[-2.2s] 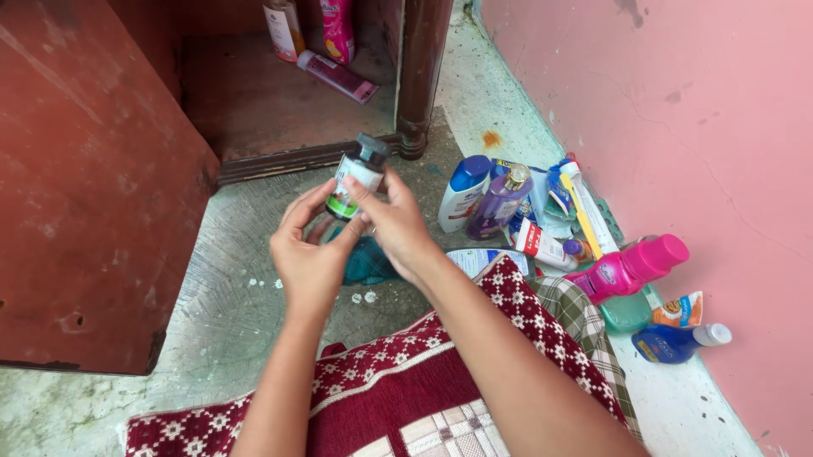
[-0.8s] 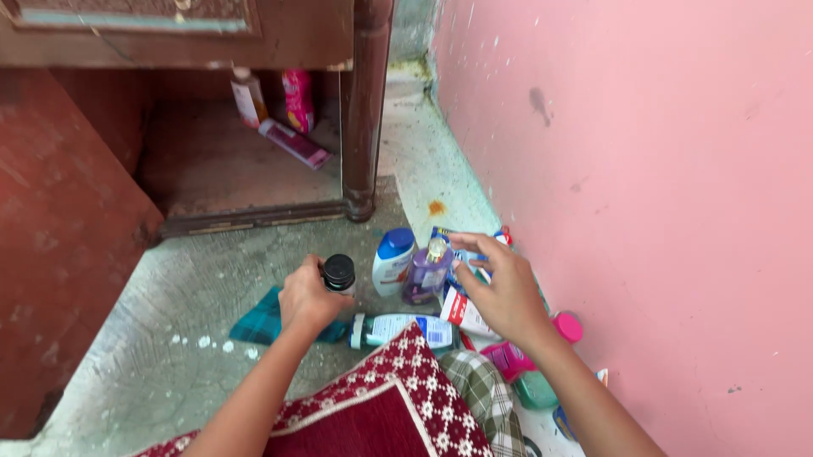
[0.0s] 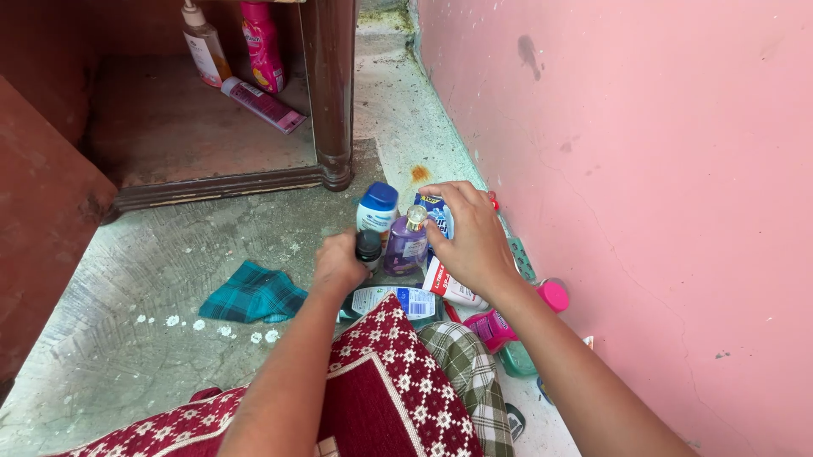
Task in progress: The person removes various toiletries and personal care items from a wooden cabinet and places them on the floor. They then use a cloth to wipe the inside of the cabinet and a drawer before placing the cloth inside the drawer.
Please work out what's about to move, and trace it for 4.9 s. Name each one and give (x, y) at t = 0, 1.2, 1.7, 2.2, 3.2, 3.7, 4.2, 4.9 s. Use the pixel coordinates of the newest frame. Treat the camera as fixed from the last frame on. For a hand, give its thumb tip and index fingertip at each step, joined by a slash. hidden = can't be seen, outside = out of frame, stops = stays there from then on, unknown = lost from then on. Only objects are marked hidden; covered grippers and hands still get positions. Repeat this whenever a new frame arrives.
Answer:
pink Pond's face wash tube: (263, 104) (263, 104) (263, 104) (263, 104) (264, 115) (217, 146) (235, 232) (163, 230)
left hand: (369, 275)/(356, 242) (171, 180)/(163, 119) (205, 176)/(194, 131) (209, 164)/(196, 133) (210, 156)/(198, 128) (187, 155)/(162, 130) (184, 216)/(245, 225) (153, 230)/(173, 208)
right hand: (429, 225)/(426, 195) (209, 201)/(191, 139) (242, 168)/(231, 127) (252, 152)/(247, 118) (285, 143)/(289, 119) (234, 136)/(247, 143) (268, 164)/(260, 176) (191, 246)/(204, 206)

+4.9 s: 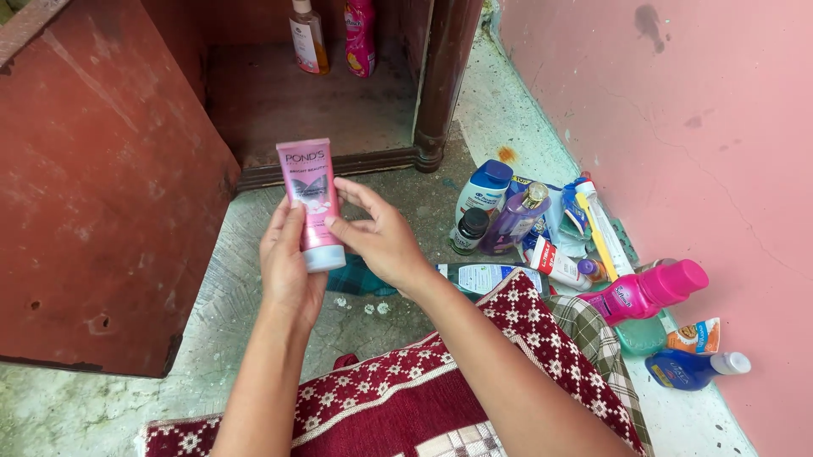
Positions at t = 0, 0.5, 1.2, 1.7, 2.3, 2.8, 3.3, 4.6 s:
pink Pond's face wash tube: (311, 203) (316, 200) (327, 216) (397, 242) (448, 223) (447, 210) stops
left hand: (296, 203)/(307, 182) (300, 201)/(308, 182) (309, 214)/(315, 193) (390, 229)/(388, 214) (439, 206)/(444, 192) (403, 197)/(407, 181) (318, 189)/(322, 157) (317, 149)/(303, 114)
right hand: (331, 219)/(334, 181) (340, 226)/(343, 184) (348, 236)/(346, 214) (420, 205)/(412, 180) (469, 206)/(461, 185) (447, 199)/(435, 180) (345, 200)/(331, 165) (341, 150)/(343, 119)

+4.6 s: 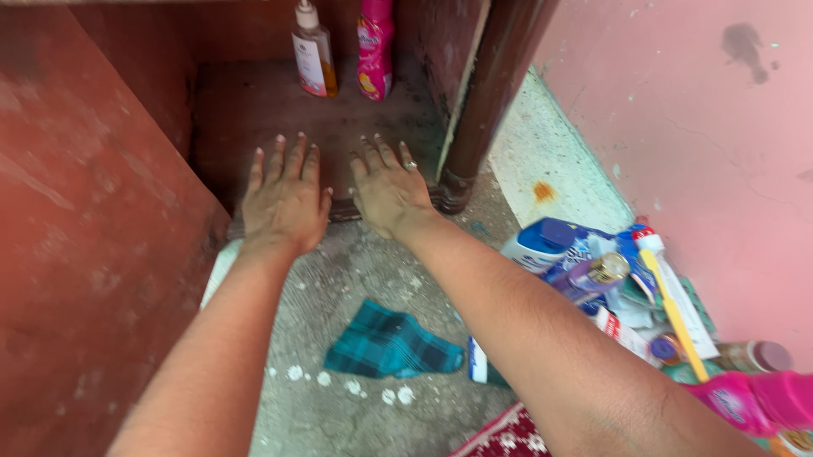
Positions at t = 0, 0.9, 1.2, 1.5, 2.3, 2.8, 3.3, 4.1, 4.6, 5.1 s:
clear pump bottle of orange hand wash: (314, 56) (314, 56) (314, 56) (314, 56) (314, 56) (314, 56) (314, 50) (320, 88) (317, 119) (354, 240)
left hand: (326, 191)/(309, 148) (331, 185)/(309, 152) (328, 176)/(307, 139) (325, 170)/(306, 128) (324, 134)/(292, 97) (341, 104)/(282, 70) (340, 86)/(280, 44) (341, 109)/(319, 106) (338, 127)/(316, 124) (337, 229)/(354, 219)
right hand: (355, 192)/(357, 152) (335, 194)/(352, 154) (338, 174)/(359, 143) (331, 162)/(351, 120) (344, 133)/(358, 85) (342, 126)/(360, 87) (343, 126)/(356, 84) (342, 138)/(351, 98) (344, 138)/(353, 110) (387, 211)/(374, 206)

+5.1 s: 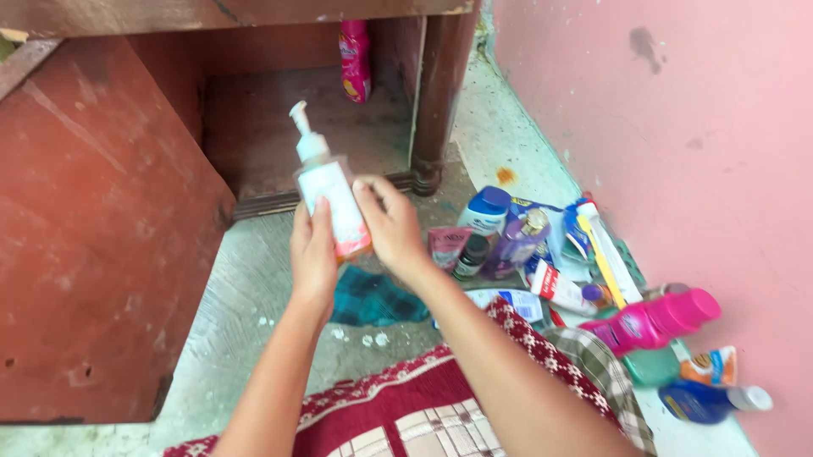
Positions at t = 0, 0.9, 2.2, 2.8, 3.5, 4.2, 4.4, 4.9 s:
clear pump bottle of orange hand wash: (330, 199) (358, 266) (799, 397) (718, 420) outside (772, 440) (772, 440) hidden
left hand: (321, 198)/(336, 193) (336, 272)/(332, 243) (775, 404)/(774, 329) (712, 427)/(724, 392) (743, 400)/(760, 359) (564, 309)/(588, 245) (498, 243)/(503, 201) (426, 193)/(413, 148)
right hand: (359, 183)/(351, 182) (372, 260)/(369, 240) (812, 375)/(803, 327) (723, 440)/(735, 406) (806, 413)/(794, 379) (589, 305)/(595, 253) (511, 254)/(513, 207) (439, 194)/(431, 153)

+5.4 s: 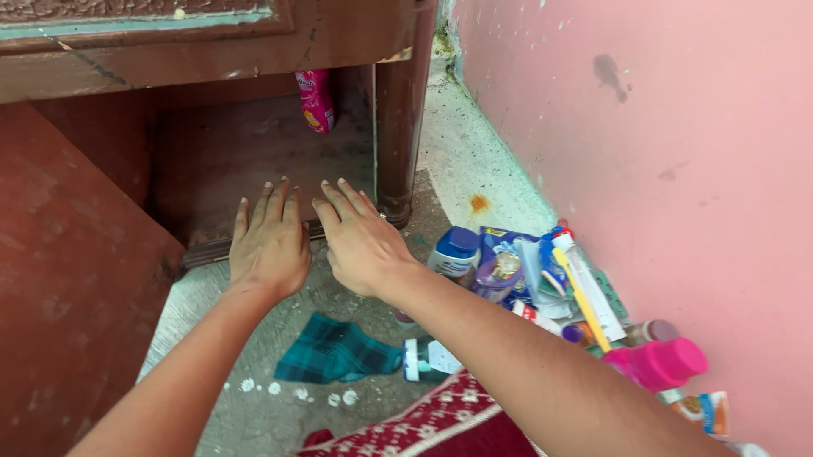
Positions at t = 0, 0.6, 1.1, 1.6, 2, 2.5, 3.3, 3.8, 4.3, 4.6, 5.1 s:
pink Softouch bottle: (315, 99) (315, 99) (315, 99) (315, 99) (315, 99) (315, 99) (310, 95) (280, 107) (263, 123) (273, 145) (297, 222)
left hand: (304, 228)/(292, 188) (306, 199)/(301, 161) (305, 183)/(295, 150) (305, 187)/(290, 157) (300, 176)/(285, 144) (307, 160)/(285, 132) (324, 141)/(301, 126) (309, 133)/(282, 117) (302, 141)/(296, 141) (304, 174)/(302, 176) (320, 240)/(330, 239)
right hand: (335, 246)/(321, 198) (330, 206)/(323, 164) (321, 190)/(323, 154) (319, 192)/(321, 157) (305, 175)/(311, 146) (314, 158)/(333, 127) (320, 166)/(335, 126) (315, 172)/(323, 123) (310, 167)/(313, 134) (316, 168)/(320, 165) (342, 218)/(328, 231)

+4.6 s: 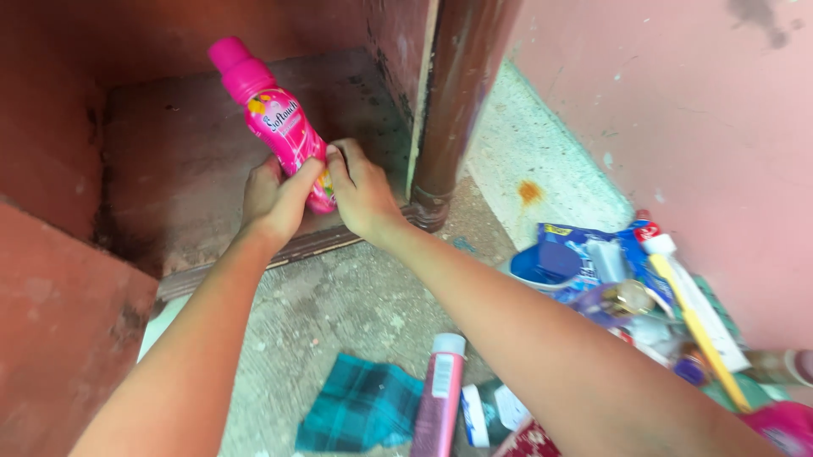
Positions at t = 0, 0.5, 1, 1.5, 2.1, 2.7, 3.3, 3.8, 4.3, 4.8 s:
pink Pond's face wash tube: (440, 400) (440, 400) (440, 400) (440, 400) (440, 400) (440, 400) (440, 400) (440, 400) (440, 400) (433, 416)
left hand: (316, 162)/(311, 164) (355, 265)/(364, 257) (410, 412)/(410, 382) outside/(395, 398) outside/(381, 388) outside/(641, 364) outside (504, 332)/(503, 301) (508, 363)/(520, 302) (510, 326)/(506, 292)
right hand: (332, 153)/(334, 148) (388, 232)/(362, 249) (446, 361)/(401, 366) (464, 436)/(427, 381) (468, 450)/(437, 368) outside/(703, 328) outside (650, 410)/(690, 322) (601, 391)/(625, 322) (578, 378)/(615, 303)

